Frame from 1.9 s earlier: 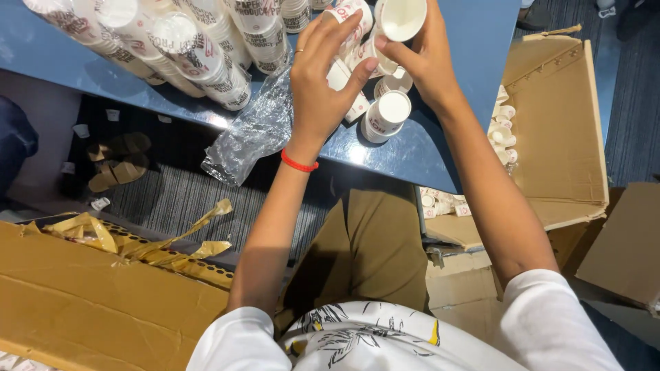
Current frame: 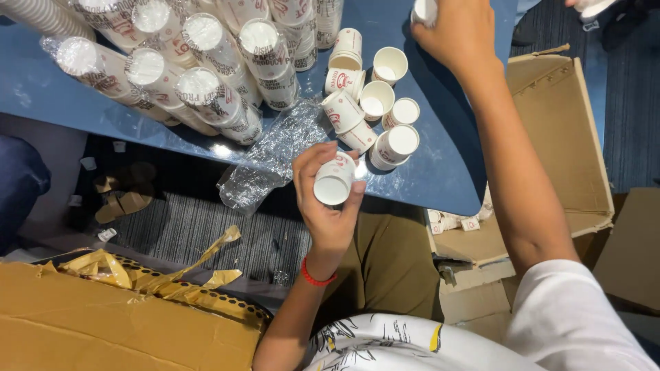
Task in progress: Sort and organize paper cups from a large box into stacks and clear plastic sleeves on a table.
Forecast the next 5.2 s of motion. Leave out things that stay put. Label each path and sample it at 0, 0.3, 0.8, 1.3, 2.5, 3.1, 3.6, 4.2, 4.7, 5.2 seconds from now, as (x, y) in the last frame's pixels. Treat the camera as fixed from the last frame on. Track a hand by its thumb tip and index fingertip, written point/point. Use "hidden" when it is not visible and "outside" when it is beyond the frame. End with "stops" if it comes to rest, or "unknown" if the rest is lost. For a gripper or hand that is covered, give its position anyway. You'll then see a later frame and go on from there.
white paper cup: (333, 180) (395, 158) (413, 156) hidden hidden hidden hidden hidden hidden hidden
white paper cup: hidden (448, 110) (461, 150) (430, 151) hidden hidden hidden hidden hidden hidden
white paper cup: hidden hidden (483, 181) (469, 194) (422, 155) (416, 153) hidden hidden hidden hidden
white paper cup: (341, 110) (341, 110) (341, 110) (341, 110) (348, 115) (455, 178) hidden hidden hidden hidden
white paper cup: (358, 136) (358, 136) (358, 136) (358, 136) (340, 156) (370, 212) (417, 148) (405, 163) hidden hidden
white paper cup: (402, 113) (402, 113) (402, 113) (402, 113) (402, 113) (402, 113) (402, 113) (408, 124) (448, 153) hidden
white paper cup: (376, 100) (376, 100) (376, 100) (376, 100) (376, 100) (376, 100) (376, 100) (376, 100) (360, 113) (388, 158)
left hand: (367, 179)/(336, 152) (427, 171)/(392, 133) (427, 171)/(405, 138) (404, 196)/(386, 151) (365, 145)/(343, 136) (375, 219)/(373, 187) (438, 164)/(411, 129) (357, 146)/(363, 124) (370, 127)/(359, 114) (413, 174)/(395, 140)

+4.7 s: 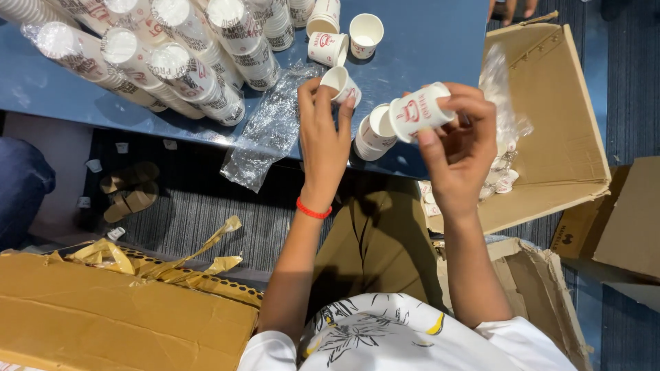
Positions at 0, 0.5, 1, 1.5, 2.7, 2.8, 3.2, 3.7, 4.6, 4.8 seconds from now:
clear plastic sleeve: (266, 128) (266, 128) (266, 128) (266, 128) (266, 128) (266, 128) (266, 128) (266, 128) (353, 183) (335, 237)
white paper cup: (339, 87) (363, 122) (378, 125) hidden hidden hidden hidden hidden hidden hidden
white paper cup: (365, 34) (365, 34) (365, 34) (382, 73) hidden hidden hidden hidden hidden hidden
white paper cup: (328, 48) (328, 48) (328, 48) hidden (339, 147) (345, 150) (321, 178) (422, 134) (382, 102) hidden
white paper cup: (324, 16) (324, 16) (324, 16) (338, 18) (372, 109) (376, 117) (376, 118) hidden hidden hidden
left hand: (350, 99)/(337, 87) (386, 133)/(362, 98) (337, 67)/(316, 33) (350, 53)/(345, 19) (386, 135)/(355, 96) (386, 142)/(358, 99) (339, 147)/(324, 117) (323, 166)/(311, 148) (331, 195)/(329, 188) (336, 222)/(346, 195)
right hand: (421, 123)/(444, 101) (373, 143)/(414, 101) (398, 98)/(398, 43) (379, 80)/(392, 73) (369, 143)/(413, 86) (371, 146)/(417, 84) (380, 178)/(411, 133) (415, 163)/(454, 129) (374, 181)/(393, 147) (383, 192)/(395, 182)

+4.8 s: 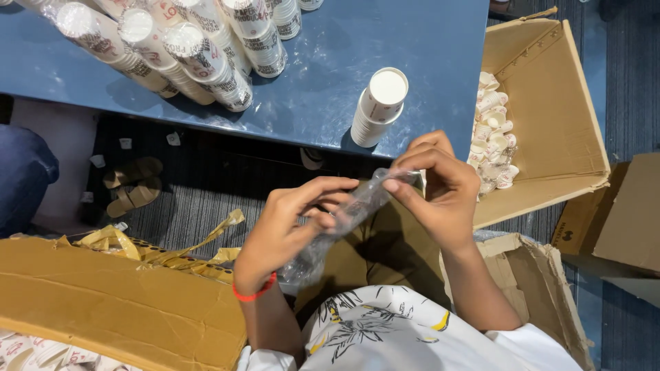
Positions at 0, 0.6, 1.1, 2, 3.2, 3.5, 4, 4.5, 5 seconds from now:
stack of paper cups: (378, 107) (378, 107) (378, 107) (378, 107) (378, 107) (378, 107) (378, 107) (375, 120) (390, 131)
clear plastic sleeve: (340, 222) (354, 262) (312, 225) (309, 160) (322, 58) (333, 53) (385, 95) (366, 118) (386, 137)
left hand: (341, 208)/(350, 183) (380, 202)/(373, 178) (347, 170)/(343, 165) (324, 177)/(304, 149) (353, 91)/(354, 75) (360, 87)/(349, 57) (343, 133)/(344, 124) (381, 188)/(374, 169) (411, 193)/(400, 177)
right hand: (387, 179)/(399, 168) (376, 190)/(386, 169) (417, 175)/(414, 174) (400, 198)/(400, 175) (412, 86)/(406, 69) (410, 86)/(407, 69) (396, 136)/(396, 130) (406, 169)/(413, 159) (416, 156)/(437, 160)

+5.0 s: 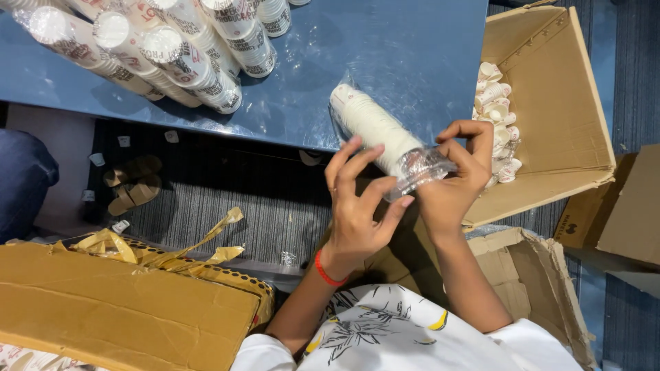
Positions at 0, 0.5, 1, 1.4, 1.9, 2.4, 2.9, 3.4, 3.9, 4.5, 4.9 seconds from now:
stack of paper cups: (379, 134) (370, 134) (332, 136) (352, 91) (273, 27) (285, 12) stops
clear plastic sleeve: (382, 136) (373, 134) (335, 135) (355, 90) (275, 27) (285, 12) stops
bunch of paper cups: hidden hidden hidden hidden hidden hidden hidden hidden hidden (431, 156) (451, 158)
left hand: (406, 194)/(394, 179) (387, 158)/(369, 128) (329, 134)/(311, 134) (302, 124)/(265, 98) (317, 113)/(280, 81) (331, 126)/(317, 109) (476, 168)/(477, 147) (434, 171)/(399, 169) (432, 143)/(404, 154) (437, 137)/(424, 151) (444, 141)/(441, 162)
right hand: (412, 155)/(434, 160) (370, 175)/(387, 144) (354, 179)/(377, 140) (350, 113)/(408, 78) (267, 29)/outside (527, 127)/(553, 114) (439, 206)/(455, 188) (458, 153)/(475, 138) (431, 135)/(443, 127) (433, 148)/(435, 148) (463, 144)/(458, 143)

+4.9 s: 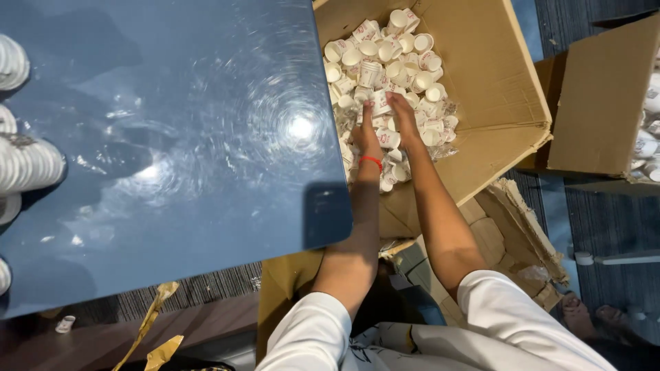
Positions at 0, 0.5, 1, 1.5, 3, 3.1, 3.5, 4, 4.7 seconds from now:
bunch of paper cups: (383, 118) (436, 163) (213, 104) (177, 56) hidden hidden hidden hidden hidden
clear plastic sleeve: hidden (432, 100) (253, 135) outside stops
white paper cup: hidden hidden hidden (231, 188) (105, 226) (111, 221) (110, 255) outside hidden
white paper cup: hidden hidden hidden hidden (199, 123) (199, 123) (199, 123) (199, 123) (186, 144)
white paper cup: hidden hidden hidden hidden hidden hidden (294, 24) (261, 96) (277, 118)
left hand: (367, 102)/(373, 127) (426, 144)/(427, 124) (172, 62)/(184, 55) (78, 22)/outside (176, 163)/(131, 154) (192, 163)/(131, 151) (196, 172)/(135, 162) (182, 206)/(155, 188) (178, 210)/(172, 184)
right hand: (390, 99)/(385, 96) (477, 165)/(472, 122) (326, 49)/outside outside unknown

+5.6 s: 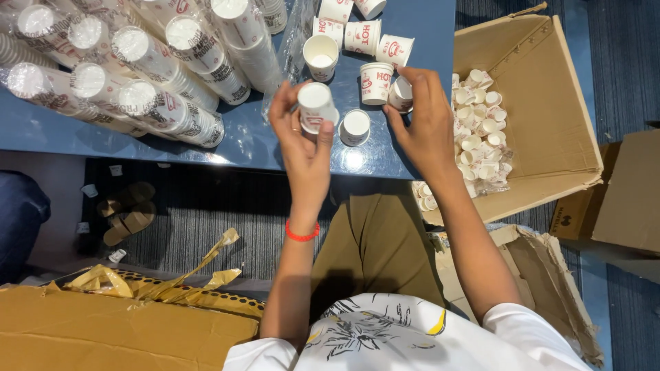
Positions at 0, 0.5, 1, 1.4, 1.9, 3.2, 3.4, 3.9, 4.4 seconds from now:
white paper cup: (317, 108) (362, 124) hidden hidden hidden hidden hidden hidden hidden
white paper cup: (402, 93) (408, 99) (361, 125) hidden hidden hidden hidden hidden hidden
white paper cup: (375, 83) (375, 83) (375, 83) (393, 75) (417, 84) (372, 118) stops
white paper cup: (321, 57) (321, 57) (321, 57) (321, 57) (321, 57) hidden hidden (329, 82) (296, 111)
white paper cup: (395, 50) (395, 50) (395, 50) (395, 50) (395, 50) outside (359, 3) (374, 39) (389, 38)
left hand: (331, 119)/(297, 89) (369, 141)/(352, 104) (346, 153)/(339, 98) (371, 102)/(380, 69) (394, 130)/(358, 76) (353, 69)/(352, 8) (351, 69)/(350, 17) (336, 94)/(340, 59) (324, 102)/(294, 68)
right hand: (387, 108)/(401, 71) (389, 114)/(426, 76) (378, 114)/(390, 86) (376, 88)/(379, 55) (410, 81)/(432, 57) (358, 12)/outside (360, 23)/outside (377, 45)/(379, 21) (382, 44)/(400, 29)

